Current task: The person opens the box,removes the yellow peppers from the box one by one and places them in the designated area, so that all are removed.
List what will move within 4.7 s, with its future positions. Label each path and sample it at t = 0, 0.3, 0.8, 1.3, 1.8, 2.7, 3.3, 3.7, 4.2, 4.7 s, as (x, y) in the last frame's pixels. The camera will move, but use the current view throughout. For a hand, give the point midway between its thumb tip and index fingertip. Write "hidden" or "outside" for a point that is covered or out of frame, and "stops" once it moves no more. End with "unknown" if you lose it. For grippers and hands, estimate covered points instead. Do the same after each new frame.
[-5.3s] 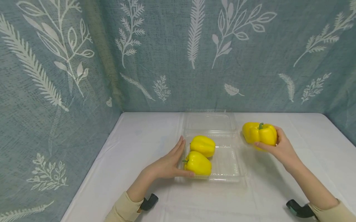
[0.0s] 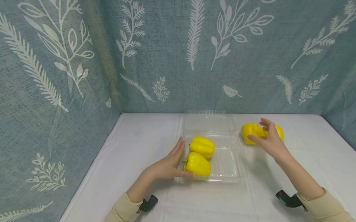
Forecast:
right hand: (244, 126) (231, 129) (215, 136) (205, 139) (199, 142) (191, 148) (191, 149) (193, 148) stops

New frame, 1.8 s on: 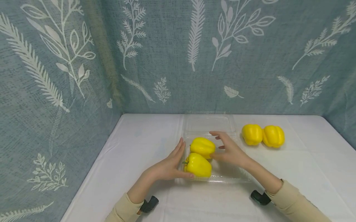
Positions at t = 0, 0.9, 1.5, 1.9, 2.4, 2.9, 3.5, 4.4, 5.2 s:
yellow bell pepper: (203, 148) (202, 148) (203, 148) (204, 148) (204, 148) (205, 149) (209, 149) (216, 149) (226, 145)
right hand: (199, 143) (192, 149) (192, 149) (193, 149) (193, 148) (195, 148) (199, 148) (207, 147) (216, 144)

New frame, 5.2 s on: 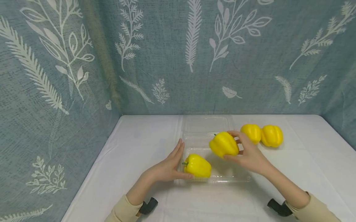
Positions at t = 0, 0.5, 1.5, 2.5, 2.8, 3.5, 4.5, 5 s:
yellow bell pepper: (224, 145) (234, 142) (256, 137) (278, 135) (288, 134) (297, 134) (297, 139) (296, 140)
right hand: (215, 143) (224, 140) (247, 136) (270, 133) (280, 132) (289, 132) (288, 137) unknown

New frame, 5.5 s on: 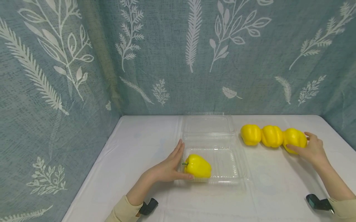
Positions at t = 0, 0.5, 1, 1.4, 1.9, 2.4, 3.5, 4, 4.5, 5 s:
right hand: (286, 139) (287, 135) (280, 132) (268, 131) (255, 132) (239, 135) (210, 146) (199, 154) (192, 158) (189, 161)

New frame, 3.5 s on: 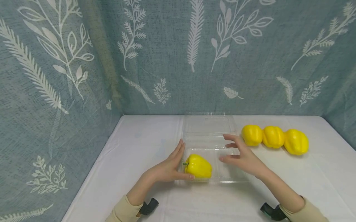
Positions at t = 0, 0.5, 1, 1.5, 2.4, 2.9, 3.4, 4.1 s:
yellow bell pepper: (199, 166) (199, 166) (199, 166) (199, 166) (199, 166) (201, 166) (206, 165) (219, 158)
right hand: (210, 146) (199, 153) (193, 158) (189, 160) (186, 164) (188, 163) (193, 162) (207, 154)

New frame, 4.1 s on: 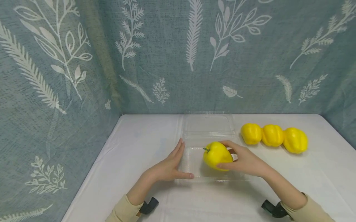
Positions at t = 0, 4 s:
yellow bell pepper: (218, 157) (324, 146)
right hand: (206, 153) (318, 142)

